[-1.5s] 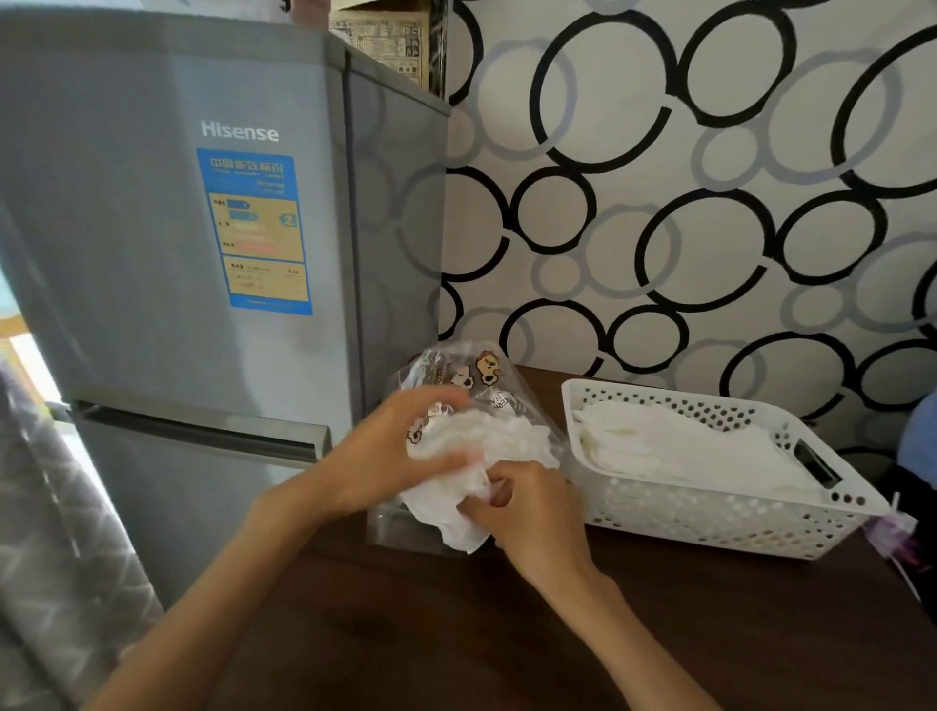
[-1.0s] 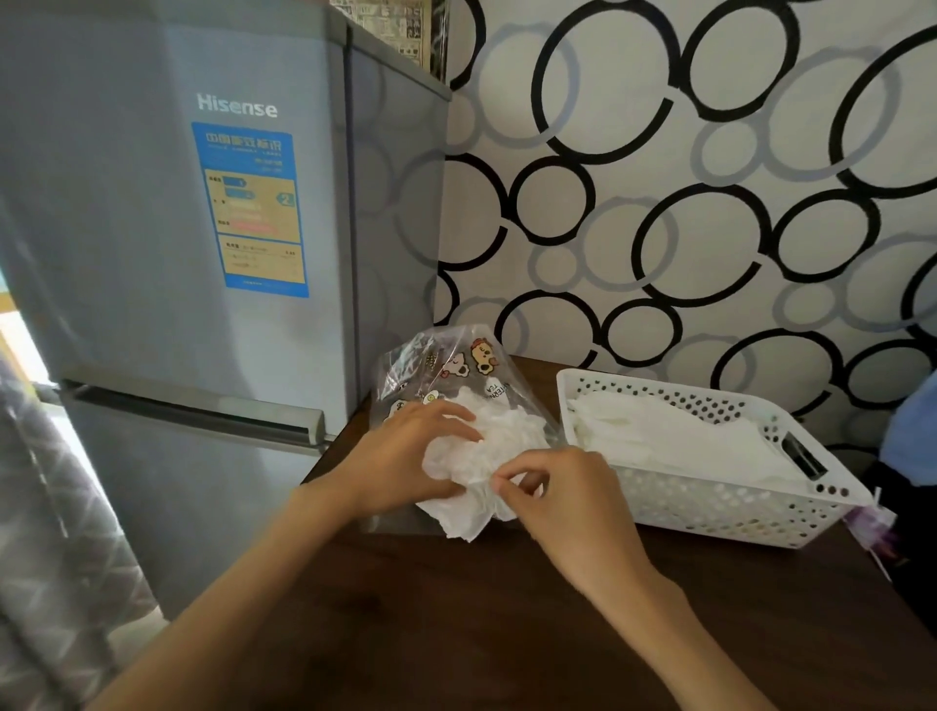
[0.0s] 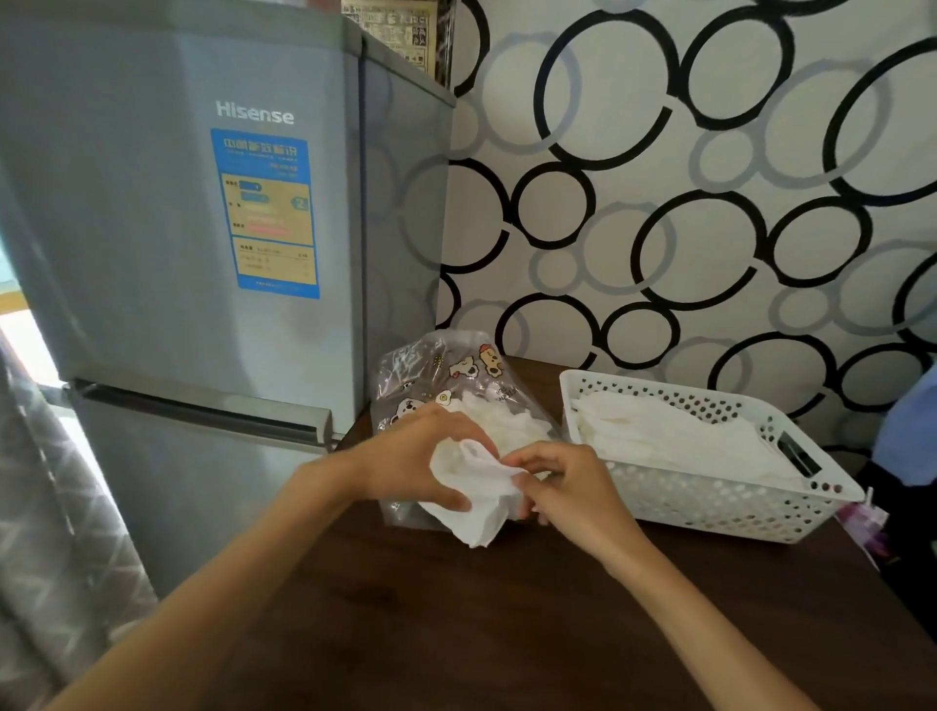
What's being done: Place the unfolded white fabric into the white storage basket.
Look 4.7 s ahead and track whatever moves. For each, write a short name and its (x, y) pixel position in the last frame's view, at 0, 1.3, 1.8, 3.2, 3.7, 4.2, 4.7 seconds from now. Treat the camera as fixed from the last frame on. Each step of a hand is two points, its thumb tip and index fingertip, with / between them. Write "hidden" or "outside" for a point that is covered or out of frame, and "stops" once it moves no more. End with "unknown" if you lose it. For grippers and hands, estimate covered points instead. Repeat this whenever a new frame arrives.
white glove: (480, 478) (565, 413) (676, 415) (675, 312) (685, 425) (703, 436) (681, 436)
left hand: (474, 501)/(500, 457) (482, 500)/(477, 447) (547, 367)/(540, 333) (571, 252)/(564, 291) (630, 372)/(621, 378) (690, 390)/(708, 393) (662, 458)/(636, 403)
right hand: (516, 474)/(499, 465) (642, 351)/(640, 355) (671, 322)/(652, 323) (735, 298)/(715, 325) (753, 401)/(753, 409) (753, 413)/(739, 397) (696, 468)/(704, 421)

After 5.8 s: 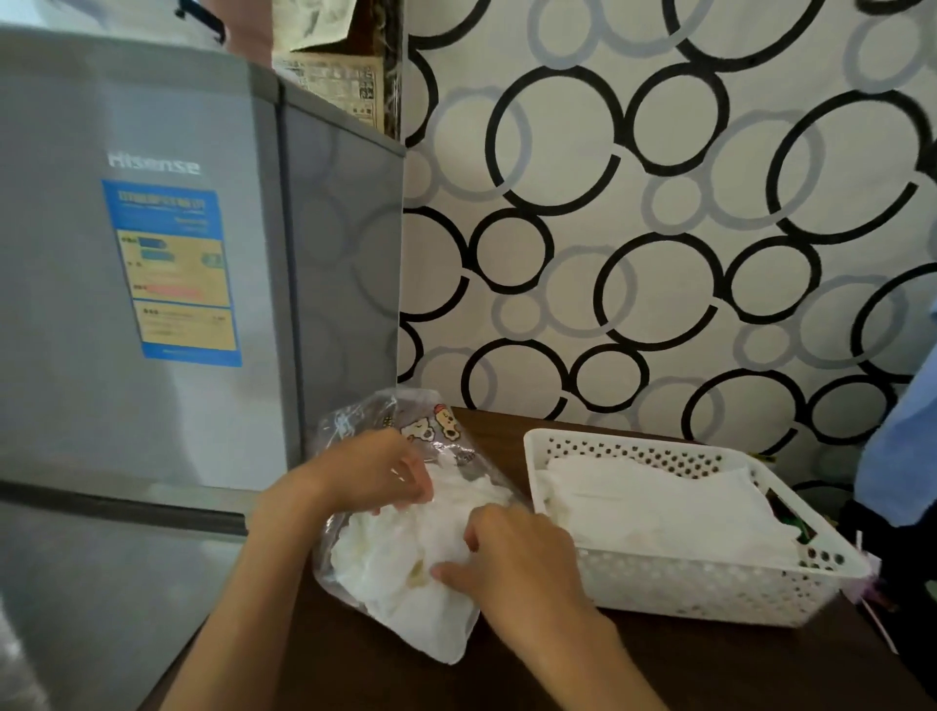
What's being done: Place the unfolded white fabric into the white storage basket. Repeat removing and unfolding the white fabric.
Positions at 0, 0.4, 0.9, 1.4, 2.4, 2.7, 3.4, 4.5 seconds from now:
white glove: (432, 550) (443, 549) (424, 538) (391, 440) (530, 466) (546, 469) (562, 517) (648, 429)
left hand: (426, 488)/(435, 496) (446, 504)/(453, 487) (433, 498)/(444, 500) (375, 350)/(397, 368) (461, 545)/(474, 490) (530, 490)/(530, 425) (546, 433)/(548, 444) (582, 333)/(591, 358)
right hand: (425, 556)/(459, 532) (448, 505)/(465, 519) (450, 516)/(456, 492) (433, 529)/(428, 517) (570, 444)/(550, 436) (582, 444)/(550, 430) (570, 484)/(556, 427) (751, 323)/(741, 327)

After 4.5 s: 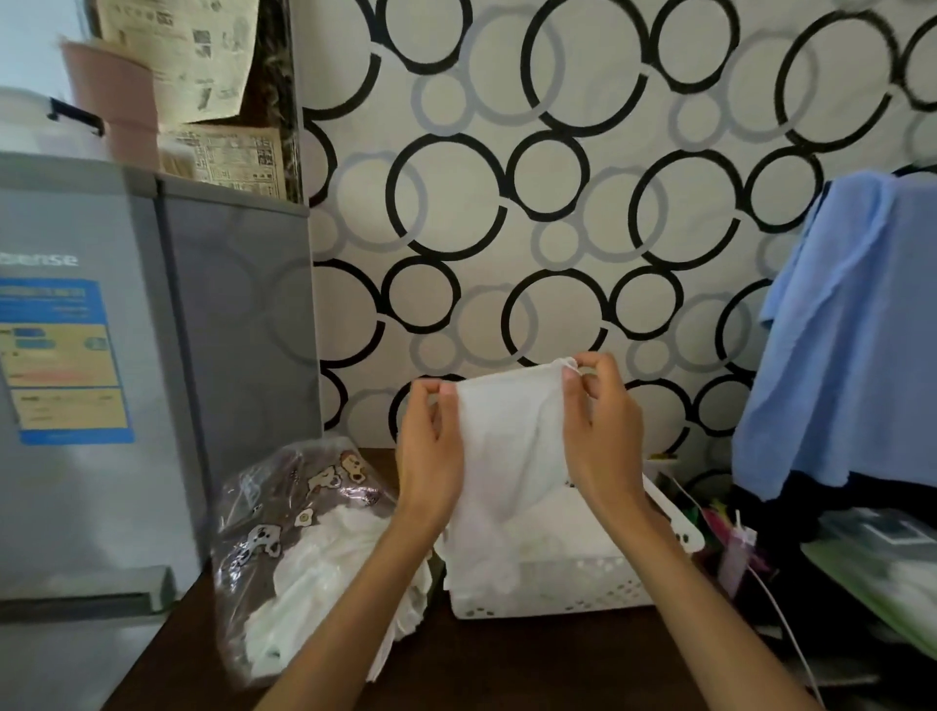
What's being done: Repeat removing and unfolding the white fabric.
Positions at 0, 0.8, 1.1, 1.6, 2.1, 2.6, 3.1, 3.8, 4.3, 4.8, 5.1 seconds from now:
white glove: (505, 454) (556, 502) (559, 508) (569, 513) (555, 517) stops
white glove: hidden hidden hidden hidden hidden hidden (348, 592) (335, 555) (358, 538) (370, 523) (352, 503)
clear plastic bag of white gloves: (315, 557) (315, 557) (315, 557) (315, 557) (315, 557) (315, 557) (315, 557) (311, 542) (316, 532) stops
left hand: (447, 379)/(458, 399) (542, 451)/(527, 446) (550, 461)/(542, 464) (555, 507)/(545, 507) (542, 532)/(524, 460) (523, 498)/(502, 447) (340, 575)/(335, 552) (315, 560)/(339, 518) (317, 555)/(351, 511) (377, 489)/(381, 486) (356, 459)/(361, 467)
right hand: (569, 360)/(564, 364) (616, 454)/(617, 457) (611, 457)/(628, 451) (593, 542)/(591, 539) (574, 498)/(561, 468) (580, 530)/(571, 482) (362, 582)/(375, 578) (355, 524)/(346, 516) (374, 521)/(371, 527) (371, 458)/(372, 469) (352, 529)/(364, 485)

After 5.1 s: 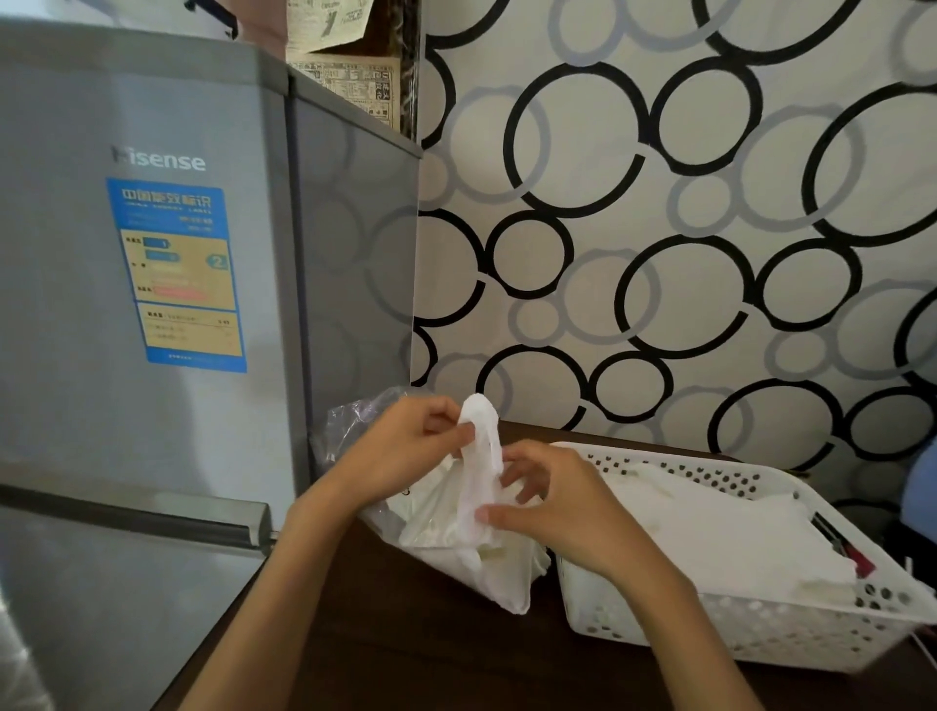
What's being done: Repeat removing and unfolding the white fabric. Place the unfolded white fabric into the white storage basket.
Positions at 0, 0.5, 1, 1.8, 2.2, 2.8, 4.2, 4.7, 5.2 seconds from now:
white glove: (471, 476) (501, 461) (554, 467) (591, 449) (549, 462) (597, 446) (714, 512) (746, 529) (728, 533)
left hand: (474, 425)/(478, 435) (503, 410)/(498, 418) (491, 532)/(502, 476) (549, 444)/(556, 487) (530, 405)/(533, 446) (568, 447)/(564, 400) (660, 441)/(638, 452) (687, 534)/(680, 464) (605, 481)/(608, 444)
right hand: (468, 507)/(480, 456) (491, 470)/(499, 444) (599, 419)/(586, 404) (630, 406)/(602, 396) (503, 523)/(529, 421) (592, 402)/(563, 403) (775, 484)/(761, 479) (729, 510)/(722, 464) (725, 536)/(719, 472)

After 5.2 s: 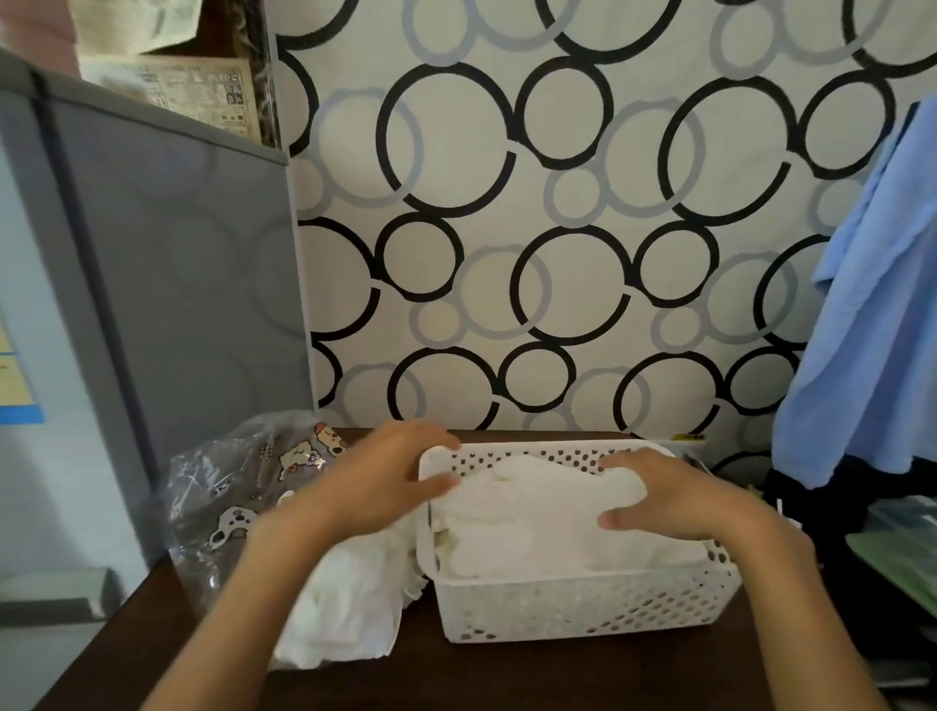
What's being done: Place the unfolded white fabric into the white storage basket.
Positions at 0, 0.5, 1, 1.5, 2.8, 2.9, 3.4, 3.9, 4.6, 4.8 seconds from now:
white glove: hidden hidden hidden hidden (343, 476) (347, 477) (347, 506) (357, 518) (362, 519) (360, 500)
clear plastic bag of white gloves: (293, 540) (291, 546) (307, 538) (289, 488) (289, 505) (290, 504) (284, 531) stops
left hand: (465, 481)/(472, 442) (311, 542)/(321, 534) (316, 516)/(355, 488) (230, 444)/(234, 465) (312, 491)/(321, 422) (321, 492)/(326, 414) (375, 535)/(381, 489) (359, 523)/(372, 471) (386, 528)/(390, 465) (378, 536)/(380, 485)
right hand: (587, 516)/(585, 453) (310, 589)/(342, 534) (389, 553)/(379, 509) (310, 580)/(355, 476) (350, 512)/(368, 489) (356, 509)/(363, 494) (359, 515)/(355, 508) (402, 535)/(384, 526) (346, 556)/(349, 548) (345, 493)/(366, 499)

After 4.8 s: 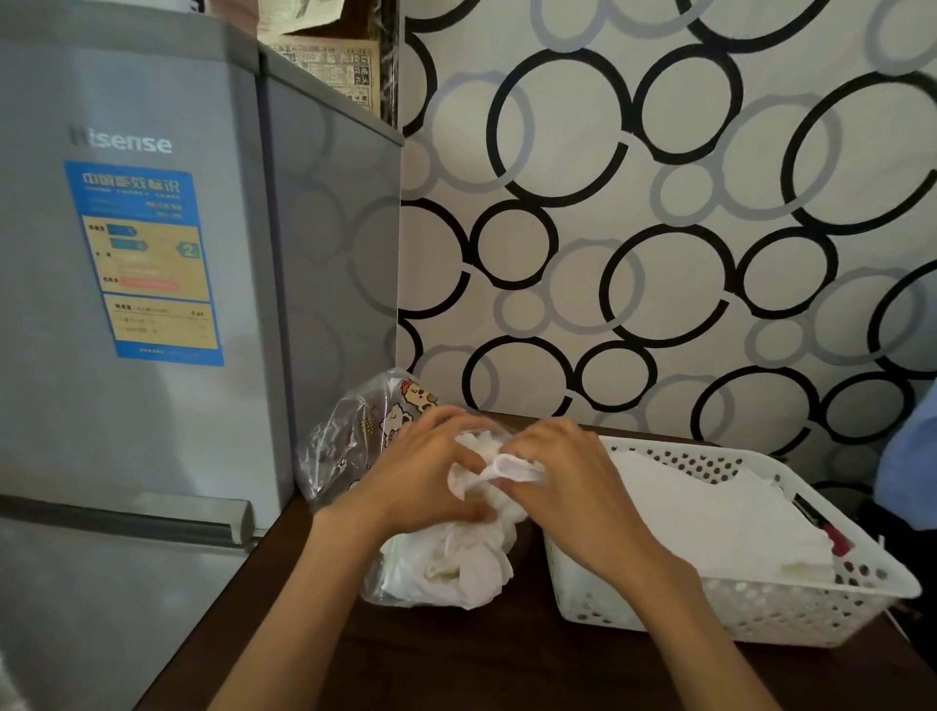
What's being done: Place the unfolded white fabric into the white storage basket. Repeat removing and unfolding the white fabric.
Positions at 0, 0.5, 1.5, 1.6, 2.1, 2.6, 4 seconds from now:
white glove: (495, 472) (529, 481) (673, 471) (683, 469) (730, 466) (763, 453) (728, 521)
left hand: (501, 508)/(498, 461) (476, 510)/(474, 456) (626, 457)/(611, 399) (630, 453)/(631, 426) (712, 412)/(667, 417) (627, 380)/(644, 394) (691, 490)/(691, 490)
right hand: (484, 463)/(497, 472) (533, 441)/(525, 444) (639, 400)/(644, 408) (672, 389)/(673, 401) (744, 376)/(731, 388) (784, 376)/(771, 381) (723, 477)/(714, 438)

